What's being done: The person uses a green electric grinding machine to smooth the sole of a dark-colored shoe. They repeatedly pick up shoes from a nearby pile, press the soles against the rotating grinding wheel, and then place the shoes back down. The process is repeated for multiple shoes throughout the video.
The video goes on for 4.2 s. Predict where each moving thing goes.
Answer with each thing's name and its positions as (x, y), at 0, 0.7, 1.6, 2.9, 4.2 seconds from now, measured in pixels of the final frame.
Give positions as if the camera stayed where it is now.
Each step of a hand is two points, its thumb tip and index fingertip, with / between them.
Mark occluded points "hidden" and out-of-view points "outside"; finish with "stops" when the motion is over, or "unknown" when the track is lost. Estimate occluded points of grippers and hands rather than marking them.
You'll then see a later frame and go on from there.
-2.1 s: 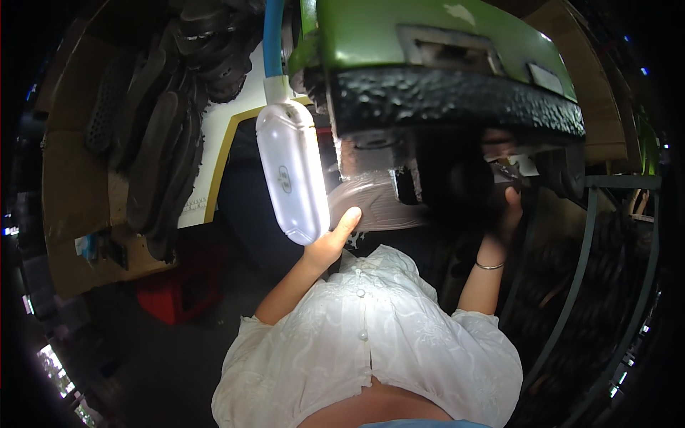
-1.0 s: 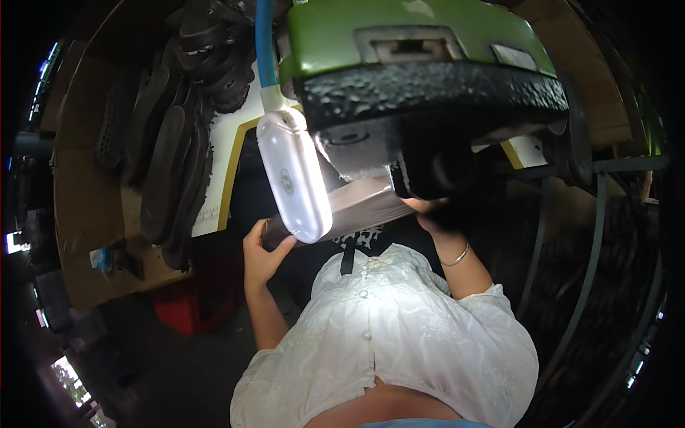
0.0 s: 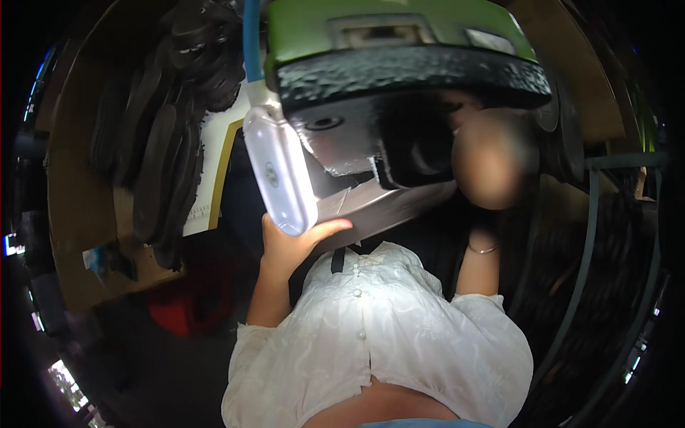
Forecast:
dark brown shoe sole: (380, 209) (333, 207) (377, 205) (405, 213) (362, 210)
left hand: (342, 225)/(319, 204) (284, 213)/(275, 195) (372, 202)/(360, 182) (369, 207)/(360, 178) (362, 228)/(337, 207)
right hand: (508, 146)/(482, 125) (366, 212)/(368, 184) (398, 205)/(395, 180) (456, 231)/(456, 223) (366, 231)/(357, 202)

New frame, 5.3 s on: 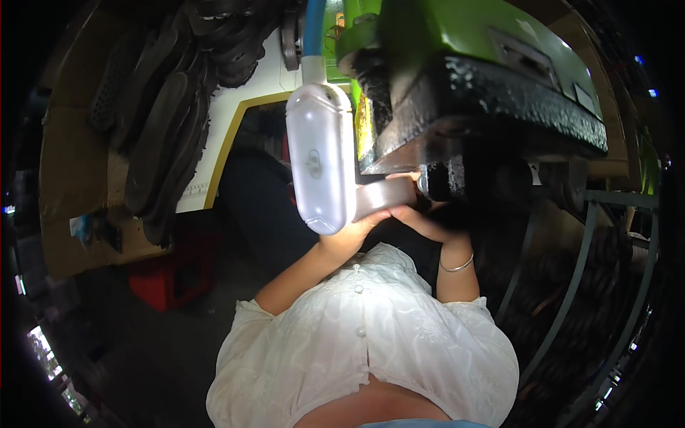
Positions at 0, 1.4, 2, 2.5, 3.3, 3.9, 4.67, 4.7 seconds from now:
dark brown shoe sole: (380, 196) (395, 204) (407, 200) (359, 203) (416, 201) (413, 199) hidden hidden
left hand: (390, 217)/(357, 180) (354, 217)/(342, 192) (370, 196)/(357, 177) (303, 204)/(288, 197) (376, 200)/(371, 175) (374, 198)/(366, 174) (237, 159)/(219, 146) (212, 152)/(188, 138)
right hand: (389, 211)/(395, 182) (430, 217)/(437, 186) (497, 188)/(498, 156) (423, 190)/(429, 157) (525, 169)/(517, 150) (531, 155)/(519, 135) (527, 141)/(525, 131) (522, 146)/(519, 136)

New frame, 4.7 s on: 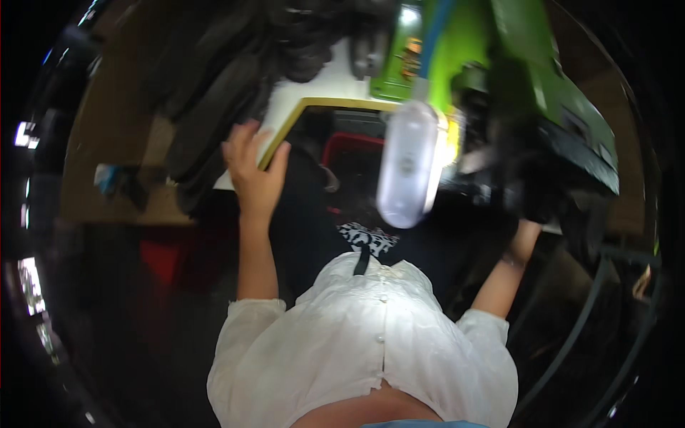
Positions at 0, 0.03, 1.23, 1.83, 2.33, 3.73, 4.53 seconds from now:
dark brown shoe sole: (212, 116) (212, 116) (405, 225) (426, 226) (435, 233) (427, 229) (435, 235)
left hand: (286, 153)/(272, 137) (263, 142)/(243, 122) (409, 257)/(388, 203) (442, 219)/(433, 201) (426, 220)/(428, 193) (429, 241)/(420, 209) (412, 220)/(404, 193)
right hand: (555, 182)/(554, 173) (550, 187)/(549, 176) (425, 200)/(414, 198) (377, 267)/(372, 246) (444, 279)/(446, 267) (483, 198)/(465, 180) (460, 276)/(460, 264)

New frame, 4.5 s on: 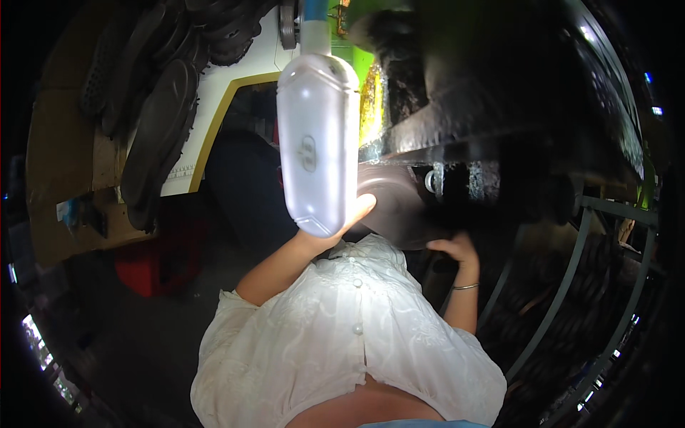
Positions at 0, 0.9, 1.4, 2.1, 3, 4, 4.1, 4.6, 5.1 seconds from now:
dark brown shoe sole: (398, 211) (387, 191) (333, 197) (378, 204) (421, 192) (315, 192) (321, 192) (355, 195) (331, 196)
left hand: (370, 195)/(359, 166) (314, 202)/(310, 178) (246, 225)/(237, 191) (386, 184)/(380, 163) (337, 193)/(331, 174) (225, 205)/(223, 187) (241, 207)/(241, 194) (368, 203)/(353, 167) (248, 178)/(274, 150)
right hand: (433, 244)/(431, 231) (492, 197)/(496, 169) (422, 189)/(415, 152) (380, 184)/(376, 154) (529, 179)/(519, 148) (382, 193)/(376, 145) (378, 193)/(374, 148) (375, 171)/(376, 175) (381, 230)/(368, 207)

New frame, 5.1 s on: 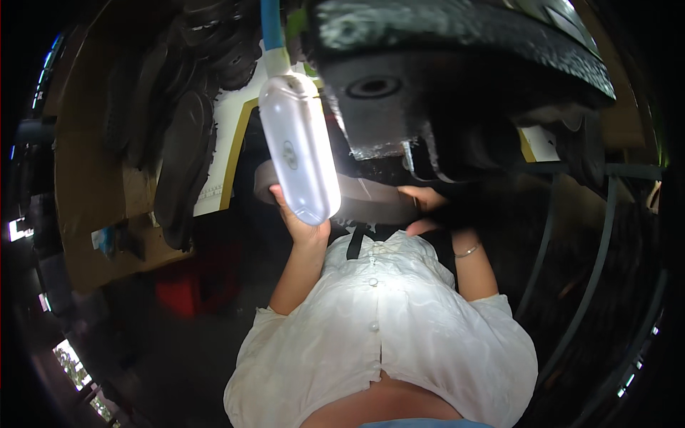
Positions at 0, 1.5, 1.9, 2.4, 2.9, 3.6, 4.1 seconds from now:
dark brown shoe sole: (351, 198) (364, 189) (460, 133) hidden hidden hidden hidden
dark brown shoe sole: (183, 157) (183, 157) (183, 157) (183, 157) (235, 162) (390, 194) (398, 196)
left hand: (270, 191)/(291, 162) (311, 231)/(310, 209) (392, 221)/(392, 184) (248, 168)/(226, 151) (243, 194)/(210, 152) (391, 211)/(367, 167) (395, 193)/(388, 170)
right hand: (404, 225)/(389, 205) (414, 159)/(419, 122) (408, 181)/(462, 139) (548, 122)/(572, 120) (442, 146)/(449, 131) (401, 232)/(398, 215) (401, 239)/(398, 222)

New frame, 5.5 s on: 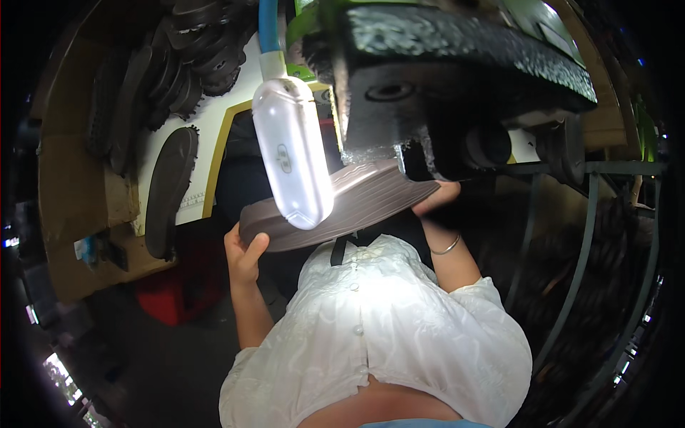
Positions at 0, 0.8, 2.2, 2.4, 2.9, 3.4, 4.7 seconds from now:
dark brown shoe sole: (340, 209) (389, 207) (385, 186) (384, 185) (335, 197) (368, 207) (399, 196)
left hand: (264, 235)/(264, 215) (383, 205)/(375, 185) (334, 215)/(337, 209) (327, 215)/(332, 208) (256, 235)/(259, 222) (370, 242)/(371, 223) (379, 201)/(380, 188)
right hand: (431, 174)/(417, 143) (366, 187)/(359, 154) (523, 144)/(498, 119) (505, 157)/(486, 115) (406, 187)/(395, 149) (366, 195)/(367, 135) (485, 165)/(451, 138)

